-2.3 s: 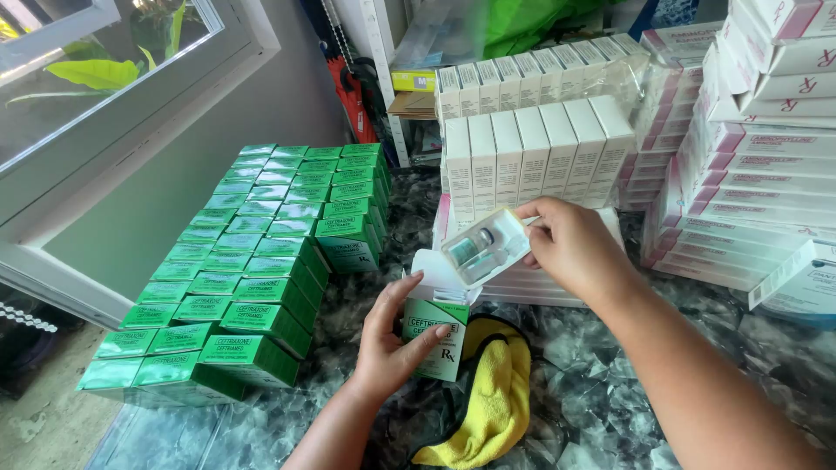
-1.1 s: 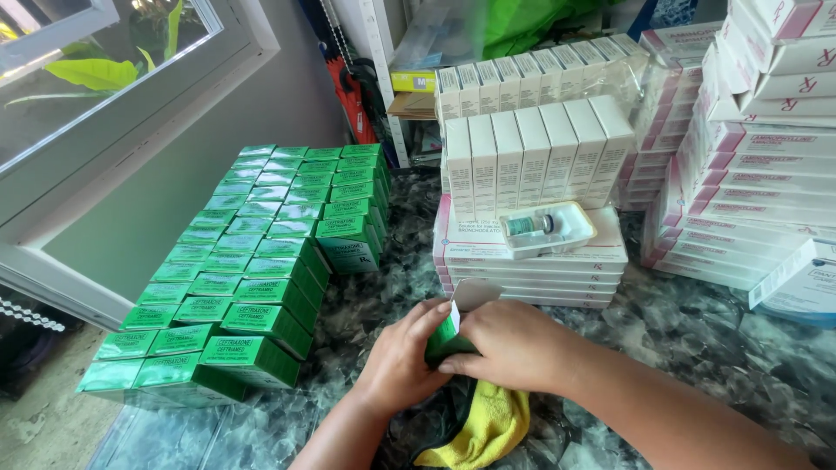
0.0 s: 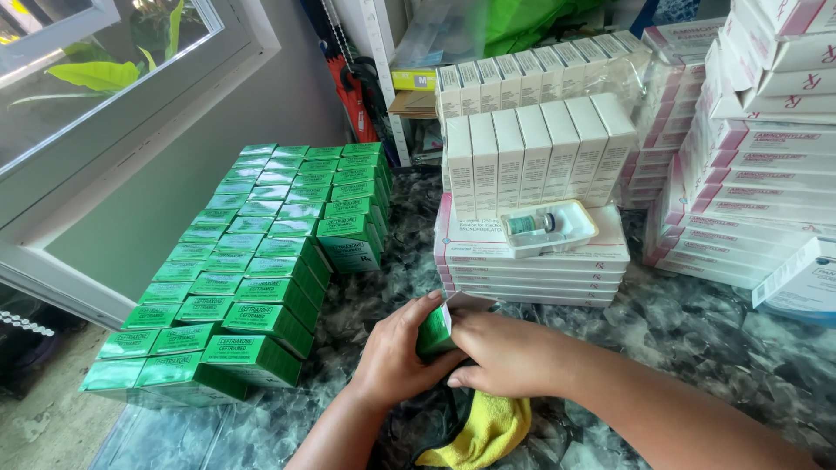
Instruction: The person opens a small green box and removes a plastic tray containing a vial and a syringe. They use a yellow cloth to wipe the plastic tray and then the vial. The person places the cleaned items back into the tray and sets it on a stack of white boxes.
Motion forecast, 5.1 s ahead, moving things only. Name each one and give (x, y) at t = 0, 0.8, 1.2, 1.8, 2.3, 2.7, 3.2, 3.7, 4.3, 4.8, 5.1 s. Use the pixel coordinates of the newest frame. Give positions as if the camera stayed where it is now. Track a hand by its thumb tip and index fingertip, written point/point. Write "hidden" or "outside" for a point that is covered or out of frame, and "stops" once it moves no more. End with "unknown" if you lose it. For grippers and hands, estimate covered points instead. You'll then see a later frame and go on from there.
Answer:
small green medicine box: (439, 332) (446, 332) (436, 324) (441, 312) (437, 320) (414, 286) (420, 290) stops
white plastic tray: (550, 227) (550, 227) (550, 227) (550, 227) (550, 227) (550, 227) (550, 227) (550, 227) (541, 231) (535, 233) (501, 261)
glass vial with blue cap: (530, 223) (530, 223) (530, 223) (530, 223) (530, 223) (530, 223) (530, 223) (530, 223) (526, 223) (522, 222) (485, 261)
clear glass ampoule: (534, 239) (534, 239) (534, 239) (534, 239) (534, 239) (534, 239) (534, 239) (534, 239) (520, 255) (506, 270) (498, 280)
folded paper leaflet: hidden hidden hidden (559, 195) (558, 209) (558, 216) (560, 215) (546, 199) (473, 234) (467, 239) (467, 239)
left hand: (464, 357)/(437, 293) (468, 357)/(448, 297) (459, 349)/(433, 291) (446, 329)/(414, 314) (450, 331)/(411, 300) (419, 302)/(369, 270) (428, 314)/(370, 262) (430, 321)/(362, 260) (436, 322)/(370, 261) (439, 337)/(431, 333) (455, 347)/(471, 341)
right hand: (456, 391)/(448, 343) (467, 388)/(449, 356) (464, 339)/(456, 330) (564, 198)/(568, 170) (564, 200)/(569, 192) (569, 197)/(572, 186) (555, 224)/(568, 196) (550, 209)/(558, 197) (499, 229)/(498, 220) (542, 252)/(550, 241) (524, 278)/(526, 275)

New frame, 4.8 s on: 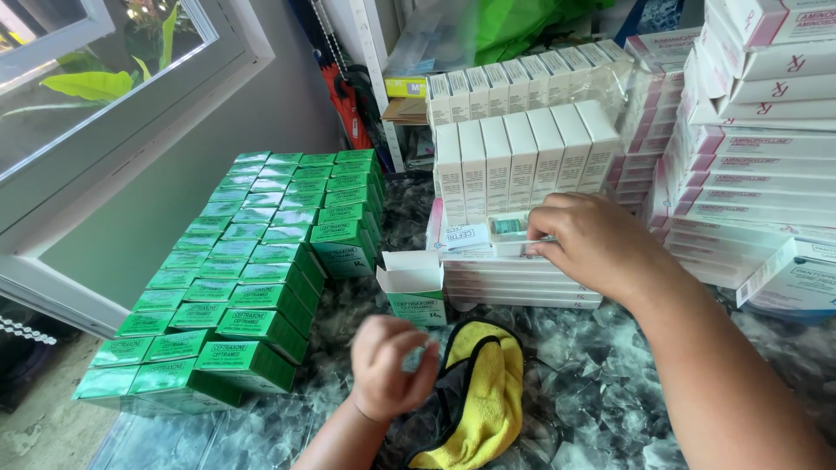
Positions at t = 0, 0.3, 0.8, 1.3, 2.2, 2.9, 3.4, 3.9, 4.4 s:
white plastic tray: (520, 236) (485, 265) (464, 319) (471, 334) (483, 336) (485, 338) stops
glass vial with blue cap: (511, 226) (475, 264) (451, 325) (458, 331) (504, 221) stops
clear glass ampoule: (496, 274) (488, 283) (473, 338) (477, 350) (488, 354) (490, 352) (491, 345) (536, 223) (527, 217)
left hand: (431, 341)/(424, 337) (447, 350)/(464, 344) (424, 323)/(465, 309) (449, 337)/(467, 306) (456, 338)/(475, 314) (464, 341)/(475, 310) (468, 344)/(477, 316) (471, 351)/(480, 319) (472, 350)/(480, 319)
right hand: (532, 255)/(539, 244) (514, 281)/(515, 278) (496, 336)/(481, 313) (511, 349)/(471, 304) (510, 217)/(506, 205) (502, 361)/(488, 323) (501, 352)/(502, 329) (546, 209)/(546, 198) (534, 201)/(521, 182)

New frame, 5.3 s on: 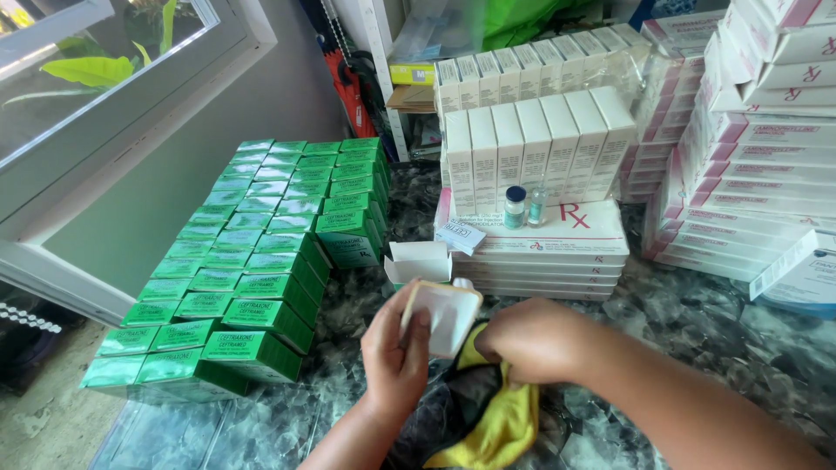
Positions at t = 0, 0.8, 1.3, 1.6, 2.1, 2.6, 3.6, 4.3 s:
white plastic tray: (440, 320) (439, 305) (427, 307) (434, 312) (431, 301) (419, 303) (426, 216) (375, 186)
yellow and gray cloth: (486, 405) (455, 382) (460, 391) (456, 394) (465, 384) (471, 388) (493, 294) (463, 354)
left hand: (422, 313)/(415, 285) (424, 324)/(418, 290) (410, 316)/(404, 287) (414, 318)/(405, 294) (440, 329)/(421, 299) (409, 316)/(404, 292) (425, 270)/(405, 170) (299, 185)/(366, 140)
right hand: (516, 369)/(499, 351) (447, 296)/(449, 286) (445, 319)/(423, 269) (436, 316)/(424, 299) (444, 304)/(431, 297) (451, 320)/(424, 281) (477, 165)/(497, 153) (394, 271)/(391, 258)

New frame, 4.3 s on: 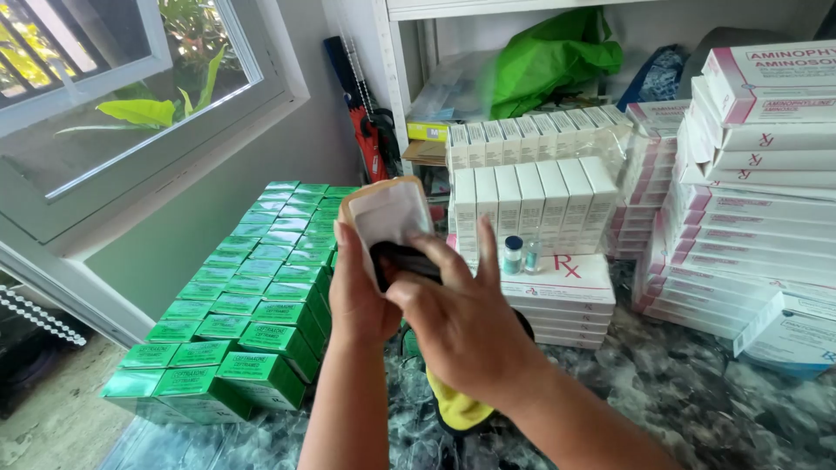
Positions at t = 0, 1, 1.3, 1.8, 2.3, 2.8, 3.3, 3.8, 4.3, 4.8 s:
white plastic tray: (393, 232) (433, 247) (467, 276) (424, 245) (436, 251) (437, 254) (427, 253) (434, 260) (429, 251) (437, 253)
yellow and gray cloth: (460, 379) (546, 329) (538, 328) (515, 301) (483, 318) (484, 346) (489, 393) (508, 393) (560, 348) (503, 368)
left hand: (332, 227)/(389, 194) (394, 231)/(440, 197) (431, 258)/(479, 235) (379, 231)/(428, 201) (409, 237)/(438, 205) (406, 235)/(438, 209) (393, 232)/(435, 208) (401, 246)/(437, 220) (389, 237)/(423, 208) (413, 240)/(434, 212)
right hand: (405, 305)/(405, 293) (564, 232)/(563, 220) (545, 237)/(546, 219) (520, 237)/(515, 213) (464, 247)/(457, 218) (468, 289)/(456, 264) (467, 314)/(464, 305) (486, 322)/(454, 306) (523, 289)/(495, 261) (490, 303)/(457, 268)

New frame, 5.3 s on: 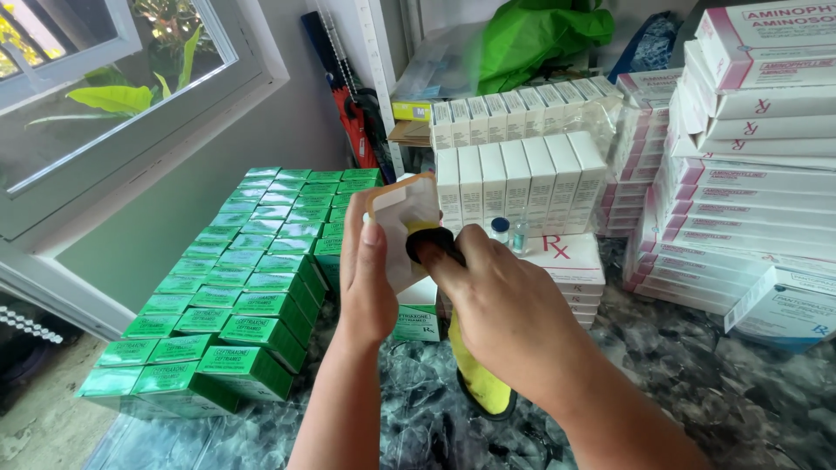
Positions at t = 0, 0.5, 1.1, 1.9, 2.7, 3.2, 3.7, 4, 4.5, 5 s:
white plastic tray: (404, 230) (412, 234) (433, 249) (449, 248) (444, 254) (438, 247) (414, 235) (403, 231) (404, 233) (417, 248)
yellow and gray cloth: (475, 359) (501, 387) (481, 327) (496, 296) (490, 298) (479, 305) (459, 313) (447, 326) (480, 333) (445, 318)
left hand: (372, 223)/(399, 187) (364, 212)/(413, 189) (404, 218)/(440, 196) (412, 218)/(449, 199) (424, 222)/(454, 206) (397, 226)/(439, 195) (372, 232)/(403, 188) (360, 231)/(382, 190) (349, 222)/(391, 173) (395, 229)/(432, 192)
right hand: (456, 286)/(429, 254) (476, 302)/(436, 264) (451, 251)/(438, 220) (497, 195)/(490, 170) (479, 211)/(495, 198) (469, 219)/(481, 221) (444, 234)/(468, 232) (440, 257)/(461, 248) (468, 261)/(498, 261) (433, 240)/(419, 221)

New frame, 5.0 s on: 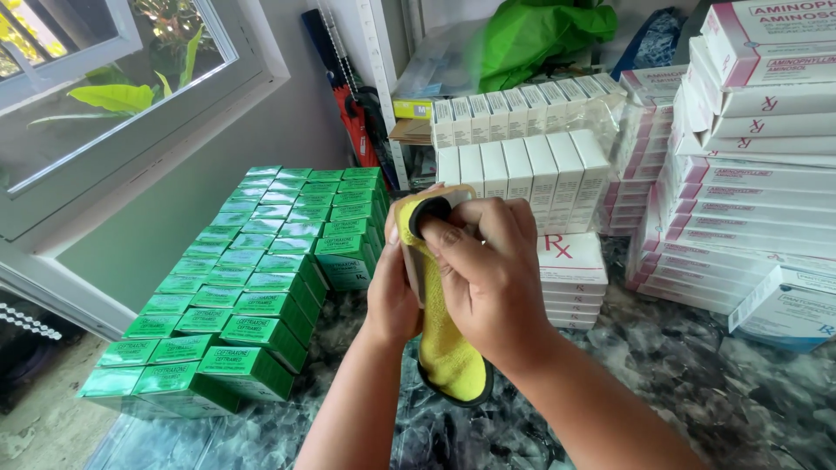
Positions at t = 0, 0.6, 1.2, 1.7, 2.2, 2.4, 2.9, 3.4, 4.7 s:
white plastic tray: (419, 248) (427, 243) (433, 251) (421, 246) (422, 229) (419, 231) (428, 244) (421, 249) (408, 263)
yellow and gray cloth: (447, 320) (453, 324) (457, 300) (443, 304) (441, 343) (446, 346) (516, 331) (489, 353) (454, 338)
left hand: (398, 229)/(435, 192) (404, 224)/(438, 187) (408, 221)/(452, 197) (384, 213)/(434, 190) (379, 213)/(421, 195) (377, 211)/(414, 193) (376, 204)/(432, 188) (407, 229)/(420, 186) (375, 277)/(381, 215)
right hand: (436, 240)/(422, 221) (454, 237)/(428, 223) (469, 229)/(453, 215) (447, 243)/(431, 238) (426, 300)/(409, 296) (431, 309)/(413, 312) (499, 256)/(480, 247) (465, 276)/(430, 233) (432, 254)/(435, 231)

